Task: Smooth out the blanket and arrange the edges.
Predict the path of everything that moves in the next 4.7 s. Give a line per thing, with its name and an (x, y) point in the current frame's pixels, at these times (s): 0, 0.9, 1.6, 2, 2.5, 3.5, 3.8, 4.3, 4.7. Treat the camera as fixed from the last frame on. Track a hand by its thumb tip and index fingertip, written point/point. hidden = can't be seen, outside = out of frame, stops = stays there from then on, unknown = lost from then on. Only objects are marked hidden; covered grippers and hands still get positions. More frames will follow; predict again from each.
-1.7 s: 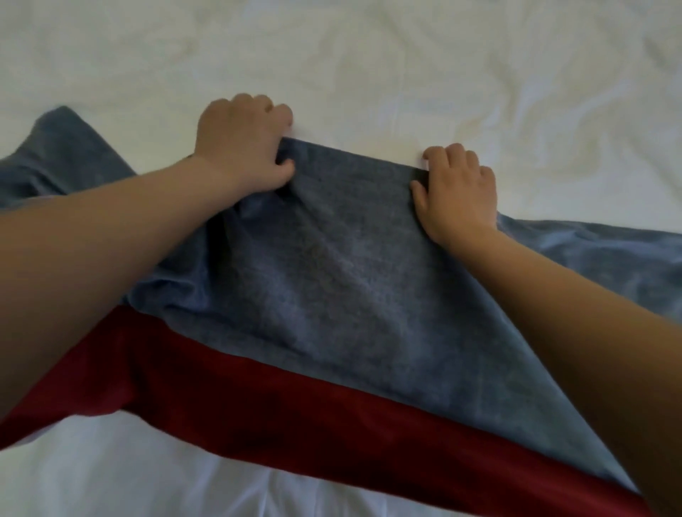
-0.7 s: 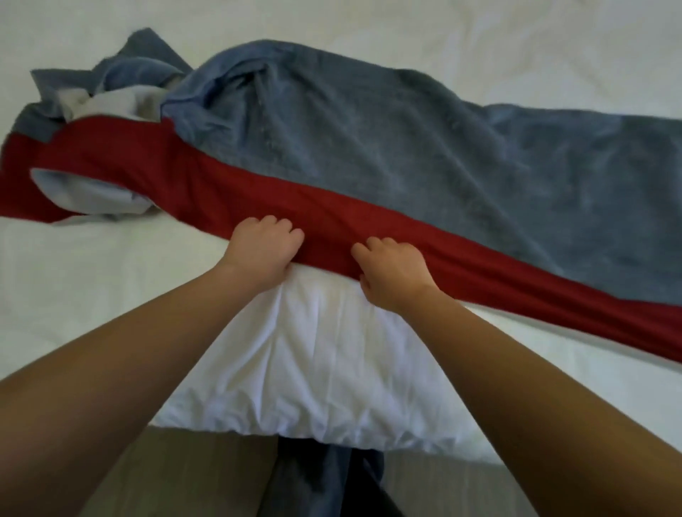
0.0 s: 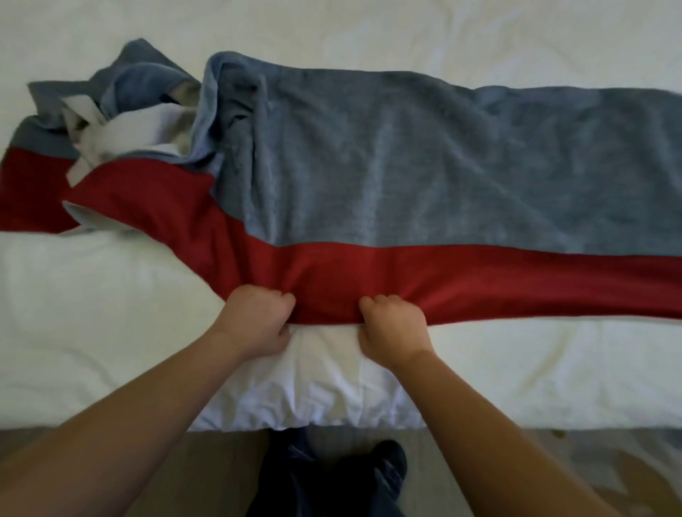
blue and red blanket: (384, 197) (338, 220) (238, 189) (265, 150) (245, 165) (169, 129) (188, 113) (181, 123) (165, 97)
left hand: (270, 340)/(270, 322) (201, 277)/(196, 258) (62, 186)/(61, 177) (85, 155)/(108, 101) (74, 129)/(90, 114) (30, 79)/(19, 77) outside (84, 41)/outside (41, 79)/(41, 43)
right hand: (367, 324)/(367, 317) (310, 303)/(309, 276) (144, 211)/(134, 172) (172, 170)/(130, 124) (169, 159)/(156, 133) (148, 87)/(152, 78) outside (127, 53)/(136, 12) (75, 84)/(96, 43)

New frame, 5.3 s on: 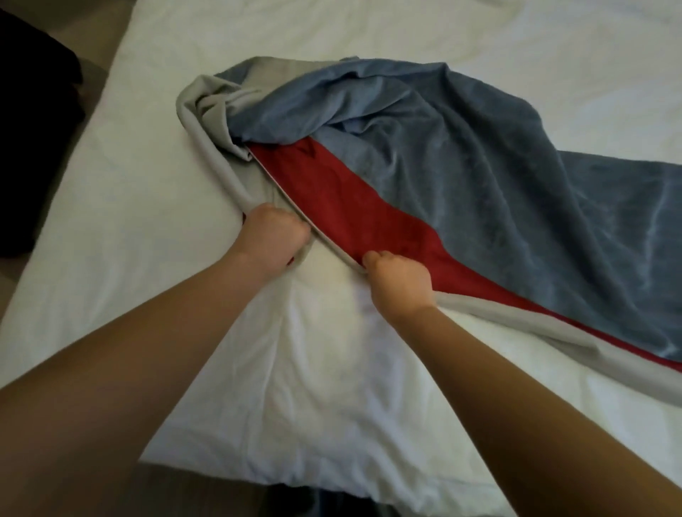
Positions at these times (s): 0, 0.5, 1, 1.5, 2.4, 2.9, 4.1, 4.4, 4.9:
blue and red blanket: (448, 197) (458, 254) (456, 270) (460, 283) (344, 221) (381, 203) (320, 225) (324, 239) (347, 220)
left hand: (279, 241)/(287, 239) (213, 289)/(222, 279) (254, 337)/(256, 344) (205, 278)/(204, 253) (204, 159)/(192, 88) (253, 153)/(247, 124) (45, 213)/(62, 217) (57, 338)/(76, 306) (148, 208)/(171, 181)
right hand: (381, 271)/(368, 263) (395, 415)/(393, 405) (326, 386)/(320, 381) (299, 296)/(298, 257) (278, 137)/(262, 96) (298, 147)/(322, 133) (201, 278)/(187, 257) (174, 323)/(182, 307) (271, 226)/(240, 195)

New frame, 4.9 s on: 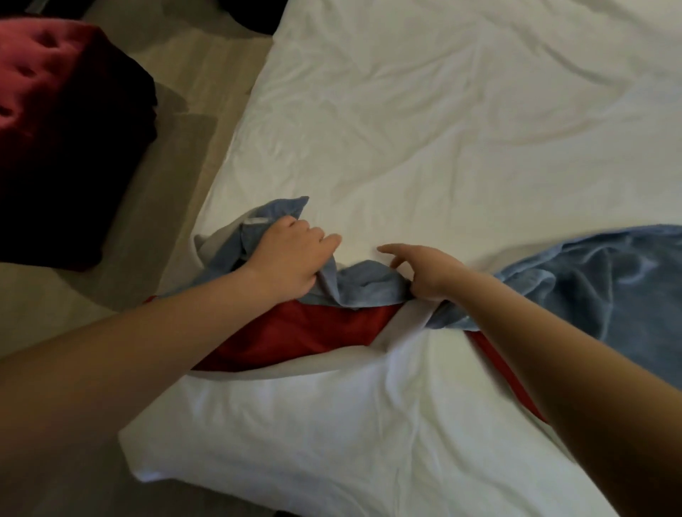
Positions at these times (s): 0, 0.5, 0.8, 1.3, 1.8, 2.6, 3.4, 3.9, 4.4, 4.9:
blue and red blanket: (511, 293) (468, 275) (431, 179) (471, 201) (502, 245) (500, 176) (495, 178) (489, 196) (449, 192) (436, 170)
left hand: (312, 264)/(331, 239) (301, 178)/(315, 173) (315, 133)/(325, 115) (387, 208)/(403, 203) (398, 136)/(410, 131) (410, 120)/(415, 122) (363, 182)/(358, 149) (385, 184)/(383, 192) (377, 158)/(377, 158) (329, 232)/(287, 177)
right hand: (413, 285)/(378, 250) (420, 226)/(429, 214) (436, 158)/(431, 136) (490, 217)/(494, 217) (521, 286)/(513, 286) (542, 123)/(541, 133) (433, 168)/(416, 150) (473, 168)/(445, 161) (442, 168)/(432, 148) (372, 181)/(355, 166)

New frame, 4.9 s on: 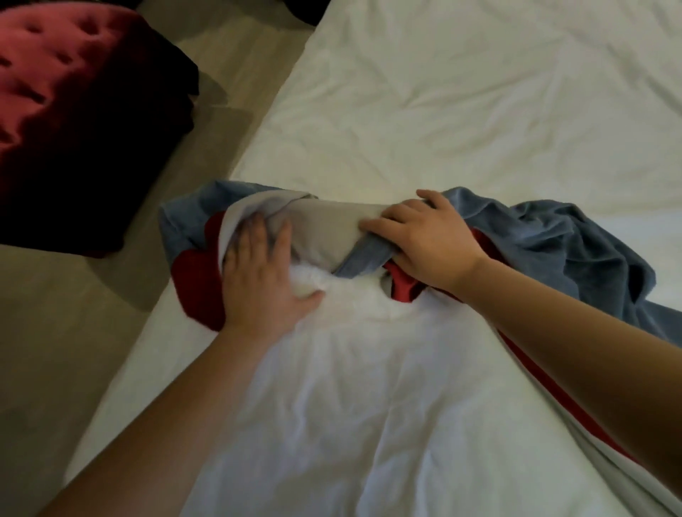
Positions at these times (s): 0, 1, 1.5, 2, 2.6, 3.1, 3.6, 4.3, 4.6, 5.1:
blue and red blanket: (469, 245) (428, 235) (447, 222) (445, 229) (480, 270) (487, 339) (514, 416) (535, 458) (539, 458) (477, 466)
left hand: (323, 296)/(284, 224) (304, 118)/(308, 95) (280, 195)/(306, 155) (272, 215)/(295, 175) (272, 279)/(283, 277) (226, 328)/(234, 327) (277, 452)/(293, 452) outside (225, 430)/(239, 431) outside
right hand: (384, 245)/(366, 222) (404, 135)/(414, 109) (365, 213)/(362, 202) (358, 283)/(364, 266) (449, 360)/(452, 339) (431, 449)/(425, 436) outside outside outside outside

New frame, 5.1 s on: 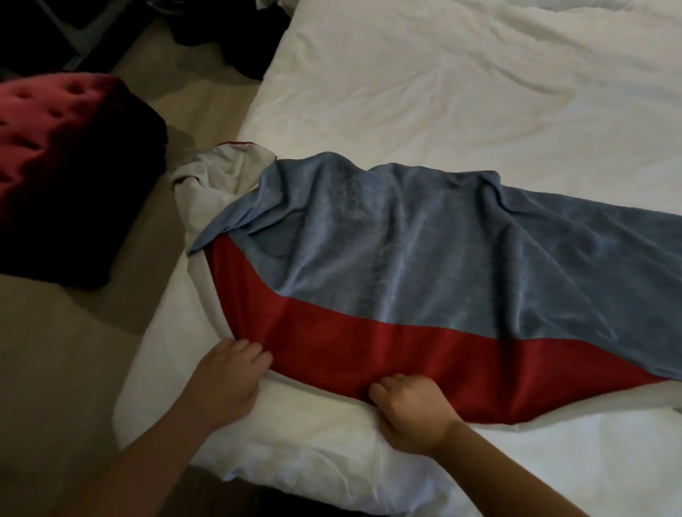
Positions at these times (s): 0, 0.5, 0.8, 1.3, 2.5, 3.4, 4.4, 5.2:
blue and red blanket: (437, 288) (379, 284) (341, 290) (290, 265) (272, 246) (265, 258) (258, 255) (282, 254)
left hand: (242, 396)/(255, 385) (178, 325)/(187, 329) (162, 362)/(180, 362) (156, 311)/(170, 307) (182, 246)/(169, 223) (132, 302)/(144, 316) (144, 308)/(130, 302) (134, 339)/(133, 340)
right hand: (386, 430)/(386, 415) (262, 394)/(255, 374) (229, 394)/(238, 382) (149, 266)/(148, 264) (184, 165)/(194, 132) (202, 155)/(214, 143) (217, 182)/(215, 166) (247, 157)/(252, 145)

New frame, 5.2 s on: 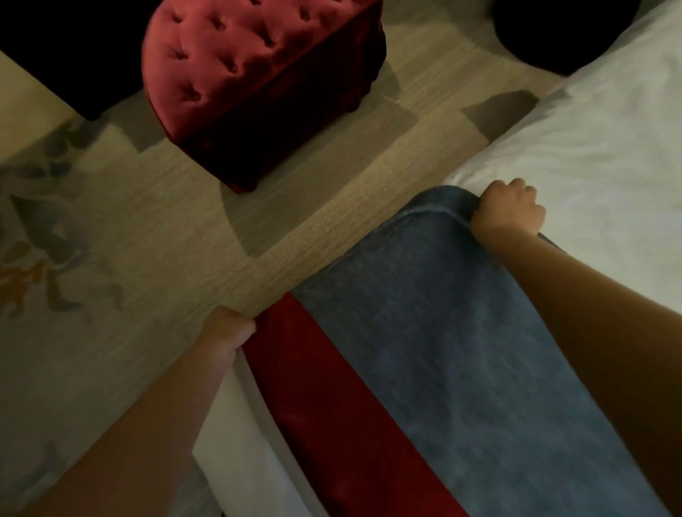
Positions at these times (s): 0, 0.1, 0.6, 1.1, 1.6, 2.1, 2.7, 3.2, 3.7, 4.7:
blue and red blanket: (448, 368) (445, 368) (468, 380) (424, 394) (409, 397) (411, 402) (431, 413) (488, 484) outside outside
left hand: (249, 334)/(248, 329) (253, 331)/(242, 321) (231, 331)/(253, 328) (240, 354)/(249, 328) (208, 334)/(208, 333) (207, 320)/(206, 324) (218, 362)/(223, 354) (255, 481)/(269, 454) outside outside
right hand: (484, 211)/(498, 197) (487, 212)/(502, 195) (266, 338)/(278, 329) (221, 356)/(235, 357) (237, 377)/(236, 366) (229, 377)/(226, 371) (212, 426)/(210, 415) outside outside outside

